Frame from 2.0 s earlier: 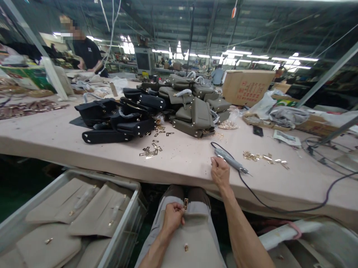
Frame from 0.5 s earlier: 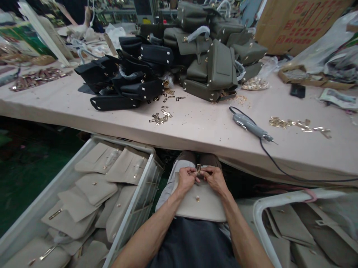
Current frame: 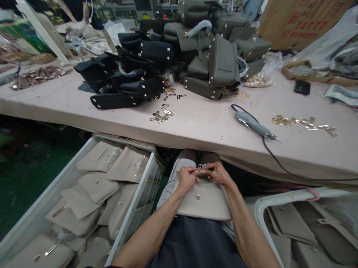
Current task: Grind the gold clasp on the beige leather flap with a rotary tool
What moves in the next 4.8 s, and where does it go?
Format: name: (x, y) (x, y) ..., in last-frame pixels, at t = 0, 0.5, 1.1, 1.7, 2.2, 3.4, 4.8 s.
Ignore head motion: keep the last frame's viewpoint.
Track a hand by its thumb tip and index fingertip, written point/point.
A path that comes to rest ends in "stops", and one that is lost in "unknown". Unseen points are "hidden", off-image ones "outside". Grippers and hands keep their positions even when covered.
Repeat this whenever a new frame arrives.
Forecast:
grey corded rotary tool: (255, 126) (255, 126) (255, 126) (256, 123) (291, 111) (267, 126) (265, 127)
right hand: (202, 172)/(201, 173) (201, 170)/(201, 172) (201, 170)/(201, 172) (248, 123)/(253, 116) (282, 102)/(283, 106) (266, 116)/(271, 119) (265, 117)/(268, 120)

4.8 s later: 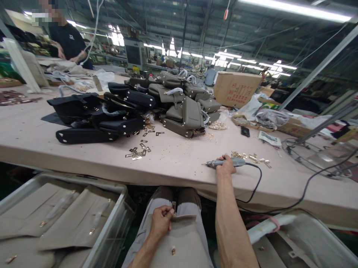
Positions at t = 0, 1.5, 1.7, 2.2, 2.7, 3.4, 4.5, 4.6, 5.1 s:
right hand: (225, 155)/(228, 158) (227, 156)/(229, 159) (227, 156)/(229, 159) (230, 155)/(231, 160) (228, 157)/(230, 161) (231, 156)/(233, 160) (230, 159)/(235, 162) stops

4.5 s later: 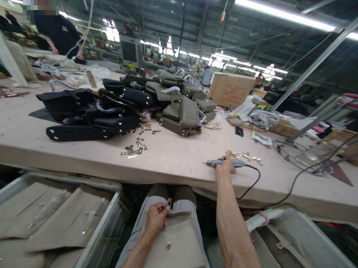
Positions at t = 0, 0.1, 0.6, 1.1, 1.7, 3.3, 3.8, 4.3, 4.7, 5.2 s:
right hand: (224, 157)/(229, 160) (224, 157)/(229, 161) (225, 158)/(230, 162) (226, 159)/(231, 163) (226, 160)/(232, 165) (228, 158)/(233, 162) (228, 159)/(233, 163) (227, 158)/(232, 163) (228, 159)/(234, 164) (228, 159)/(235, 165)

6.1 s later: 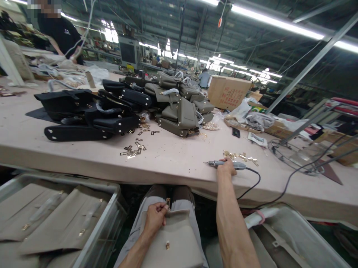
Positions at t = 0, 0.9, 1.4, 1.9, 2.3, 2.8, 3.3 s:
grey corded rotary tool: (227, 165) (196, 201) (194, 201) stops
right hand: (226, 159)/(232, 164) (195, 189)/(199, 194) (192, 190)/(196, 195) stops

